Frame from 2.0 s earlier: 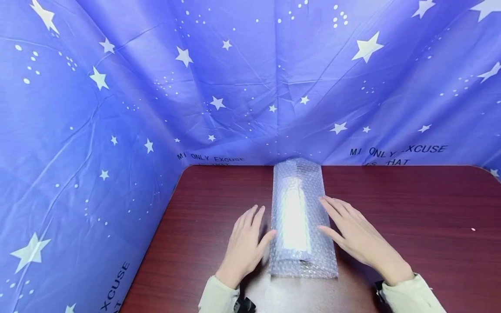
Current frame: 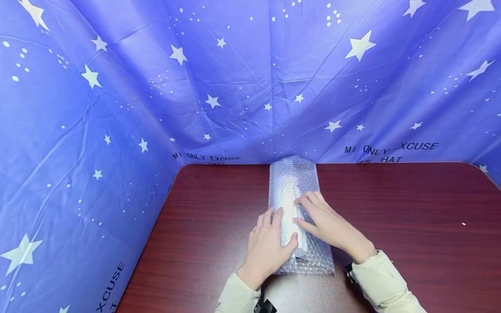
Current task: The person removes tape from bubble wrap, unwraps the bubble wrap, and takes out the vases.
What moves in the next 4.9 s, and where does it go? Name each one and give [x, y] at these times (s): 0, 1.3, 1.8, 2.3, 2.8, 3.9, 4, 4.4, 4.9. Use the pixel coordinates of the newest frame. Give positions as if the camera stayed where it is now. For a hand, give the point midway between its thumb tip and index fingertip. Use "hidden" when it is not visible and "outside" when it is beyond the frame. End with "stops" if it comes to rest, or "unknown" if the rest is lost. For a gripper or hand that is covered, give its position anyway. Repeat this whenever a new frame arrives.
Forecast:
left hand: [295, 221] [287, 217] [276, 213] [265, 213] [263, 215] [260, 216] [260, 216] [255, 217] [246, 219]
right hand: [302, 213] [299, 210] [285, 215] [275, 221] [277, 224] [284, 223] [287, 223] [301, 222] [322, 218]

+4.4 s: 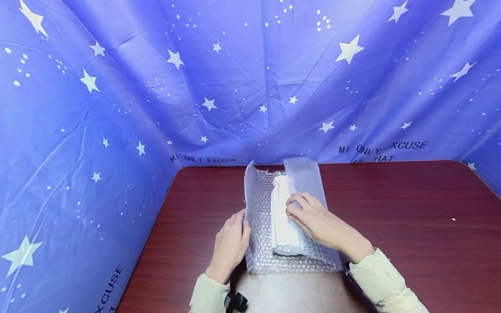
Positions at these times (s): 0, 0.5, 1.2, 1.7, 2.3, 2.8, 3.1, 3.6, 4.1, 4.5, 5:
clear bubble wrap sheet: [290, 217] [292, 218] [294, 218] [297, 219] [301, 219] [308, 219] stops
left hand: [252, 216] [243, 219] [239, 222] [235, 225] [233, 229] [232, 229] [234, 225] [241, 219] [256, 215] [267, 214] [280, 213]
right hand: [297, 220] [317, 215] [340, 217] [352, 219] [368, 220] [377, 218] [372, 215] [356, 213] [335, 210] [321, 208] [310, 207]

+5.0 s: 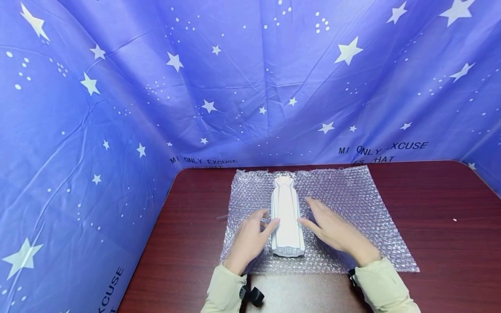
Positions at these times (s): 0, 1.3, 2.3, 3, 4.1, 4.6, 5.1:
white ribbed ceramic vase: [287, 217] [286, 216] [284, 212] [274, 204] [263, 196] [252, 192] [239, 190]
left hand: [280, 214] [285, 216] [283, 214] [272, 209] [263, 204] [253, 203] [242, 201]
right hand: [310, 208] [300, 209] [300, 209] [291, 203] [282, 201] [270, 198] [257, 196]

